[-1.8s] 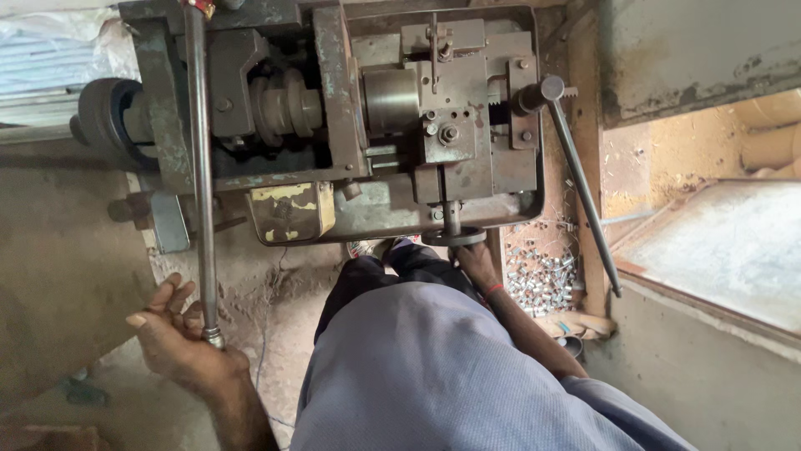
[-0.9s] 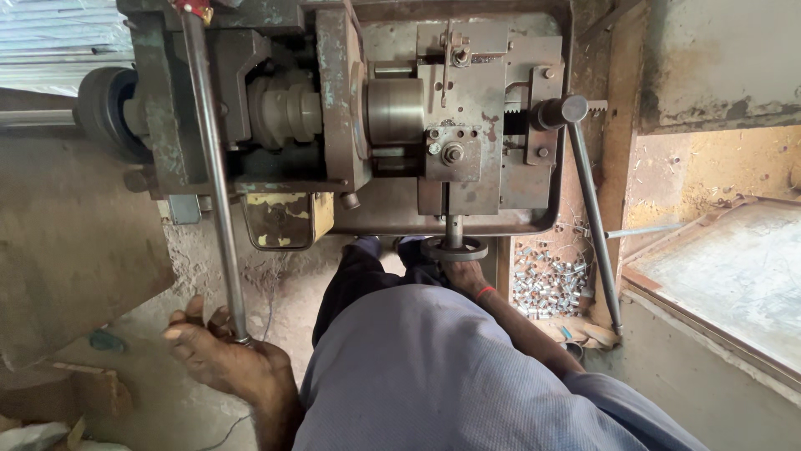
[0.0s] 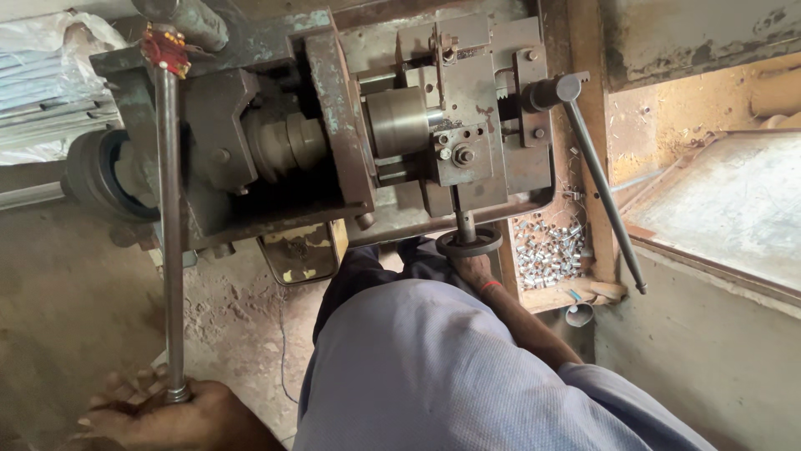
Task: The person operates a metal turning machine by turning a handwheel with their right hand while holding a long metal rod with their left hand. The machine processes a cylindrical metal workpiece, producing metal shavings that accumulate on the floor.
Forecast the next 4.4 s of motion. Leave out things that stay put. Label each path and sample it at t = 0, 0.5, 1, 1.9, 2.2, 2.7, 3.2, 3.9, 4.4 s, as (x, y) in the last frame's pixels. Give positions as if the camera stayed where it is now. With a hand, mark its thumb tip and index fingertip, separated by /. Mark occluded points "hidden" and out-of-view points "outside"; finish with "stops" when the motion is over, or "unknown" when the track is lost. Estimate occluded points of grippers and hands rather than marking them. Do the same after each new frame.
long steel lever with red cloth: (171, 223) (151, 226) (147, 220) (147, 227) (150, 221) stops
left hand: (141, 401)/(96, 404) (53, 416)/(39, 403) (46, 407)/(31, 395) (42, 395)/(40, 383) (66, 386)/(36, 382) (90, 373)/(40, 377) (71, 393)/(23, 399) (88, 367)/(49, 370) (68, 393)/(49, 369)
right hand: (444, 252)/(441, 242) (442, 242)/(447, 251) (446, 262)/(442, 264) (476, 260)/(473, 267) (497, 247)/(494, 246) (448, 260)/(442, 263) (495, 237)/(470, 254) (526, 228)/(492, 248) (532, 227)/(498, 251)

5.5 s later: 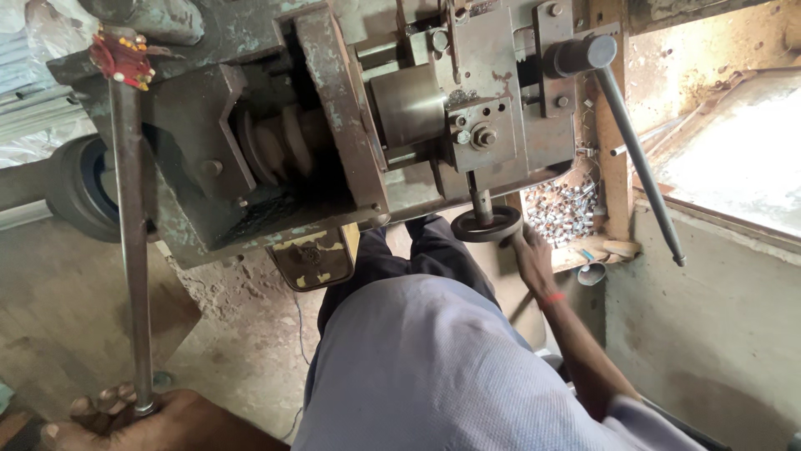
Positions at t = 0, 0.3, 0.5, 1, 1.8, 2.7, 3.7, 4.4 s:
long steel lever with red cloth: (134, 236) (134, 239) (147, 237) (137, 247) (136, 243) (140, 243) (153, 240) (141, 245)
left hand: (78, 427)/(40, 417) (60, 438)/(52, 414) (133, 400)/(90, 428) (101, 426)/(36, 438) (54, 435)/(69, 417) (47, 437)/(51, 422) (140, 410)/(96, 428) (65, 439)/(52, 432)
right hand: (509, 236)/(500, 245) (475, 233)/(479, 228) (504, 236)/(510, 230) (451, 245)/(457, 244) (530, 225)/(497, 245) (530, 221)/(510, 249) (479, 233)/(484, 238) (492, 240)/(482, 257)

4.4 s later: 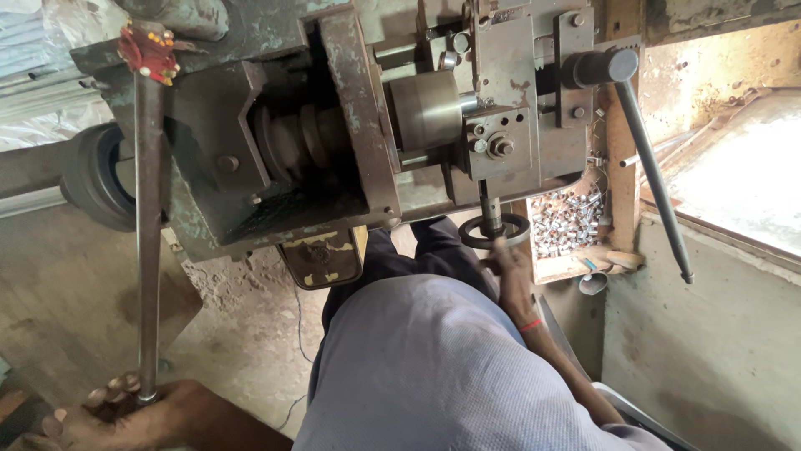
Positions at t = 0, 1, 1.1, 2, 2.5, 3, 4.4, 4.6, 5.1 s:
left hand: (70, 419)/(56, 411) (74, 424)/(56, 411) (76, 418)/(72, 399) (95, 418)/(107, 398) (85, 421)/(61, 403) (78, 424)/(49, 409) (124, 380)/(64, 407) (129, 389)/(90, 404) (99, 401)/(63, 400)
right hand: (501, 239)/(489, 256) (543, 220)/(517, 248) (515, 231)/(498, 251) (490, 237)/(487, 226) (480, 234)/(474, 229) (545, 221)/(509, 232) (464, 251)/(461, 254) (498, 238)/(494, 229) (503, 233)/(495, 223)

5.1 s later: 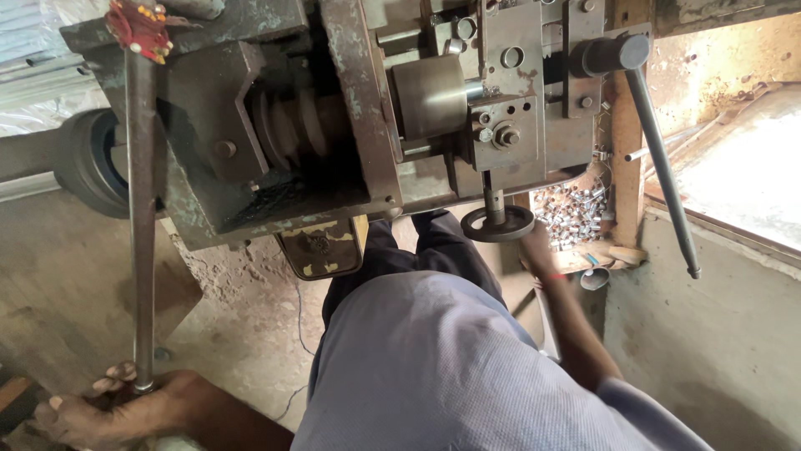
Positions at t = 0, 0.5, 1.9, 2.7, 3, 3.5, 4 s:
left hand: (96, 390)/(60, 388) (85, 404)/(60, 394) (108, 389)/(74, 389) (106, 388)/(71, 390) (97, 395)/(68, 385) (104, 377)/(72, 388) (99, 390)/(67, 392)
right hand: (506, 225)/(498, 216) (541, 216)/(509, 216) (469, 240)/(467, 241) (464, 236)/(467, 245) (536, 218)/(507, 222) (554, 211)/(517, 231) (473, 222)/(473, 219)

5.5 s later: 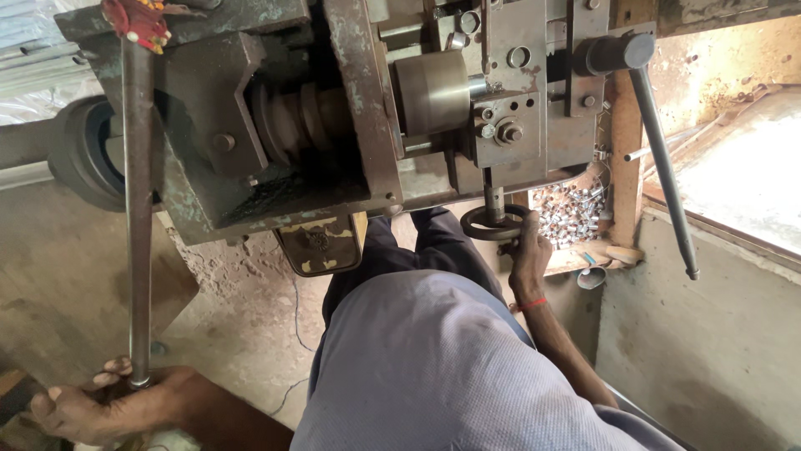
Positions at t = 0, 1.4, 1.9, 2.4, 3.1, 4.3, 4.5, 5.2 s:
right hand: (537, 214)/(507, 219) (478, 244)/(470, 241) (466, 237)/(463, 231) (500, 226)/(488, 242) (556, 207)/(524, 234) (497, 224)/(491, 218) (471, 238)/(468, 245) (543, 214)/(512, 220)

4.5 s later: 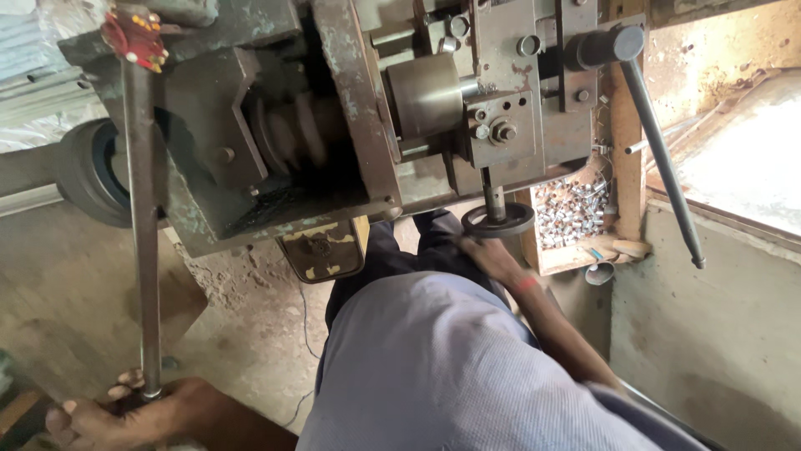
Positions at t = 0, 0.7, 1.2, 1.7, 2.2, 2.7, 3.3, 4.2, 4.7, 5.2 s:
left hand: (112, 386)/(70, 403) (111, 378)/(76, 391) (102, 392)/(74, 396) (112, 385)/(79, 394) (134, 386)/(97, 407) (104, 390)/(69, 400) (108, 385)/(76, 398) (112, 384)/(79, 396) (129, 387)/(92, 404) (109, 387)/(72, 402)
right hand: (469, 239)/(466, 246) (538, 212)/(508, 220) (556, 204)/(525, 233) (475, 224)/(475, 223) (490, 229)/(485, 222) (511, 231)/(506, 227) (544, 210)/(510, 213) (464, 226)/(465, 228) (483, 230)/(477, 222) (506, 234)/(496, 226)

